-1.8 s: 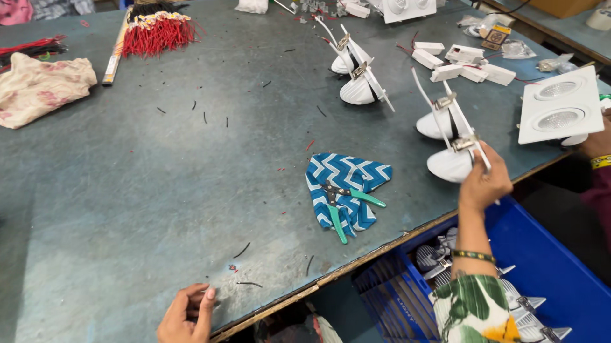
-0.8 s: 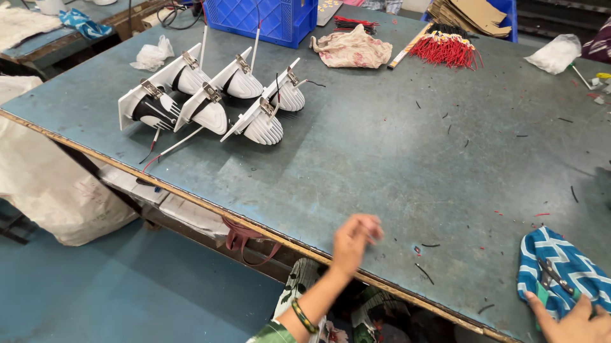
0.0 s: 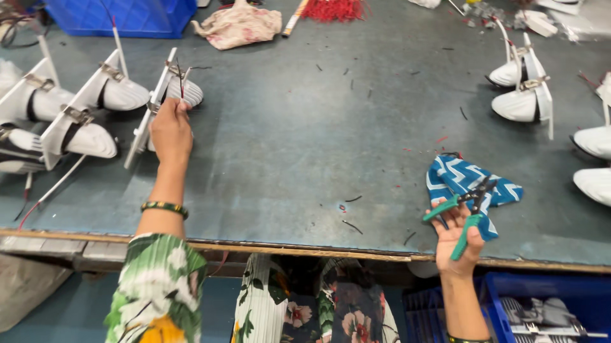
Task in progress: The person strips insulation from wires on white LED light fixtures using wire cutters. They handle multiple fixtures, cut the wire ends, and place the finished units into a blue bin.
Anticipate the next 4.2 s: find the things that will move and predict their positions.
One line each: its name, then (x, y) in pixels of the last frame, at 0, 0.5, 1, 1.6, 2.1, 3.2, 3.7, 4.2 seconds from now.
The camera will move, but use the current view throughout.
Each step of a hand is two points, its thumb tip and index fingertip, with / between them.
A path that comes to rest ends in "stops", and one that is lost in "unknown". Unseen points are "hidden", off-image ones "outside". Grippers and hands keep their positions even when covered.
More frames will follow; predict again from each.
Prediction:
white twin LED light fixture: (162, 108) (261, 146) (317, 154) stops
green-handled wire cutters: (468, 205) (461, 206) (465, 216) (380, 240) (373, 239) (372, 241) stops
left hand: (184, 93)/(189, 98) (336, 183)/(341, 183) (340, 227)/(354, 220) (355, 232)/(352, 221) (356, 234)/(356, 229) (352, 235)/(354, 231) (346, 235)/(351, 232) (347, 236)/(350, 234)
right hand: (473, 231)/(456, 199) (468, 233)/(448, 199) (454, 226)/(453, 202) (369, 253)/(379, 215) (367, 254)/(377, 217) (364, 254)/(377, 223) (365, 256)/(375, 228) (360, 258)/(373, 225)

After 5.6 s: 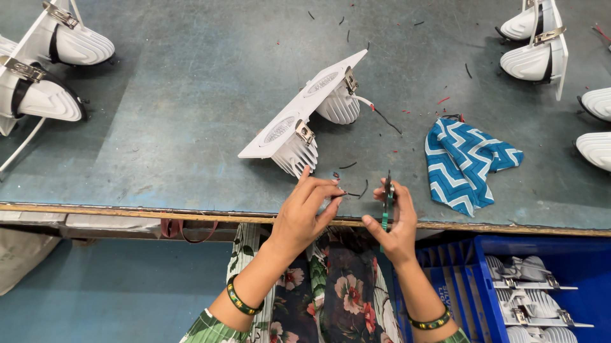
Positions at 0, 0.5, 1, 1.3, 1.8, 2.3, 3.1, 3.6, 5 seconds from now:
green-handled wire cutters: (388, 201) hidden hidden hidden (389, 216) (356, 197) (356, 204) (358, 207) (373, 214)
left hand: (338, 200)/(337, 191) (310, 199)/(305, 192) (307, 191)/(300, 186) (297, 191)/(292, 186) (297, 190)/(296, 184) (334, 194)/(335, 190) (337, 201)/(337, 195) (337, 201)/(338, 195) (326, 200)/(324, 196)
right hand: (364, 217)/(384, 180) outside outside outside (358, 238)/(380, 188) (352, 211)/(363, 176) (352, 210)/(363, 186) (355, 210)/(362, 192) (365, 240)/(353, 207)

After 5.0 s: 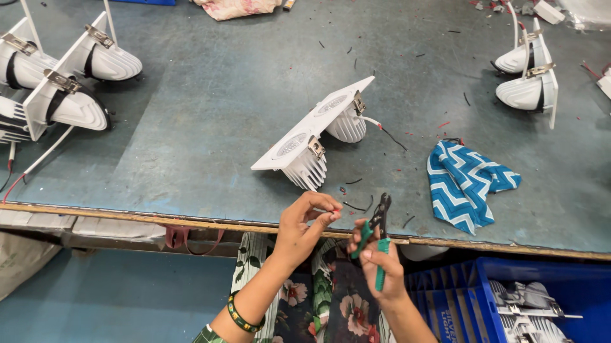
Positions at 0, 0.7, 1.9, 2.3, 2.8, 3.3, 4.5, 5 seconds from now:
green-handled wire cutters: (377, 230) (369, 235) (365, 235) (368, 232) (364, 239) (365, 238) (449, 239) (453, 241)
left hand: (333, 213)/(331, 209) (347, 214)/(345, 205) (347, 213)/(347, 206) (349, 214)/(347, 206) (343, 209)/(344, 203) (343, 207)/(347, 200) outside outside
right hand: (369, 255)/(358, 223) (355, 248)/(375, 220) (349, 244)/(367, 225) (357, 239)/(375, 226) (358, 262)/(351, 240) (365, 267)/(348, 237) (442, 259)/(426, 223) (445, 260)/(430, 227)

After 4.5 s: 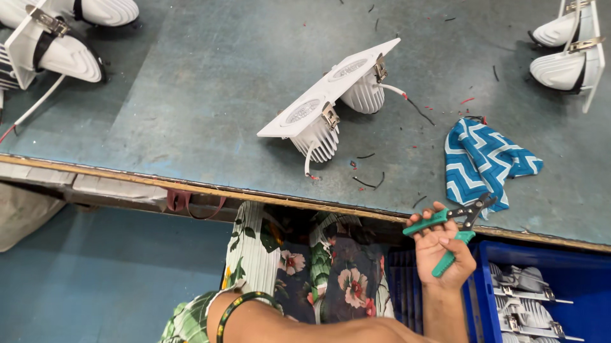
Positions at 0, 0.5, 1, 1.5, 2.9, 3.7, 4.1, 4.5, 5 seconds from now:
white twin LED light fixture: (334, 99) (334, 99) (334, 99) (334, 99) (341, 127) stops
green-handled wire cutters: (458, 221) (462, 224) (464, 228) (462, 224) (406, 214) (399, 213) (400, 215) (393, 220) (393, 220)
right hand: (448, 241)/(435, 204) (452, 242)/(438, 208) (454, 244)/(442, 208) (447, 241)/(438, 206) (388, 235)/(414, 200) (386, 223)/(407, 197) (389, 221)/(405, 206) (385, 240)/(377, 213) (377, 234)/(382, 202)

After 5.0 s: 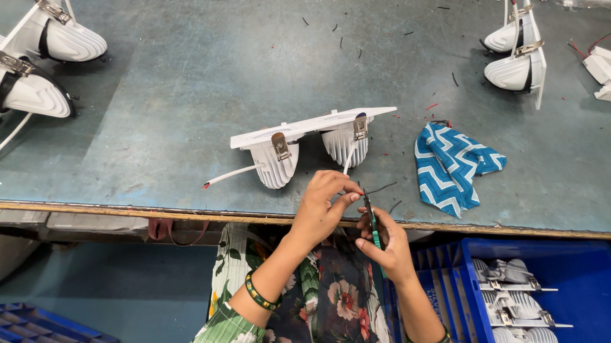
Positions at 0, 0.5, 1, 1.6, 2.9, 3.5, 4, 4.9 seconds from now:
green-handled wire cutters: (373, 227) (373, 222) (383, 219) (400, 208) (384, 205) (386, 205) (387, 204) (390, 202)
left hand: (357, 197)/(357, 191) (356, 198)/(356, 192) (354, 193)/(356, 186) (346, 163)/(345, 157) (371, 188)/(371, 183) (368, 190)/(369, 184) (367, 189)/(367, 182) (368, 183)/(369, 180)
right hand: (359, 242)/(361, 211) (358, 239)/(368, 207) (368, 233)/(372, 201) (392, 227)/(381, 198) (368, 215)/(390, 188) (375, 209)/(393, 191) (377, 205)/(395, 191) (392, 223)/(369, 202)

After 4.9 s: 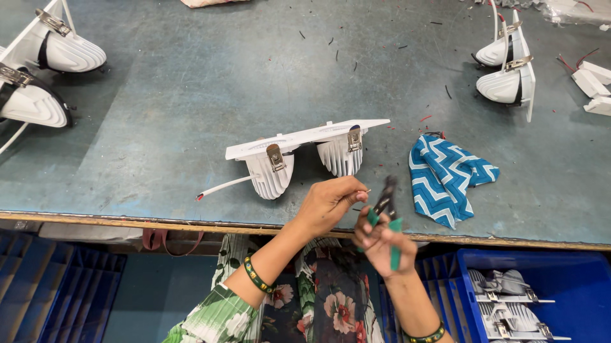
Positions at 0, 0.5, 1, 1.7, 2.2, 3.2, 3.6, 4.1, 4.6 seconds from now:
white twin LED light fixture: (305, 152) (306, 151) (305, 152) (306, 153) (305, 151) (308, 150) (308, 150) (304, 145) (416, 88)
green-handled wire cutters: (385, 212) (400, 227) (386, 224) (387, 227) (448, 219) (399, 166) (392, 168) stops
left hand: (363, 194)/(363, 191) (367, 202)/(363, 196) (374, 206)/(368, 199) (372, 203)/(369, 198) (360, 188)/(356, 184) (309, 201)/(316, 196) (314, 205)/(312, 205) (312, 210)/(309, 209) (306, 212)/(303, 210)
right hand: (387, 234)/(364, 212) (376, 237)/(396, 210) (372, 234)/(398, 212) (372, 233)/(394, 221) (430, 232)/(424, 211) (383, 172)/(412, 150) (325, 199)/(326, 186) (299, 111)/(296, 121) (446, 72)/(439, 55)

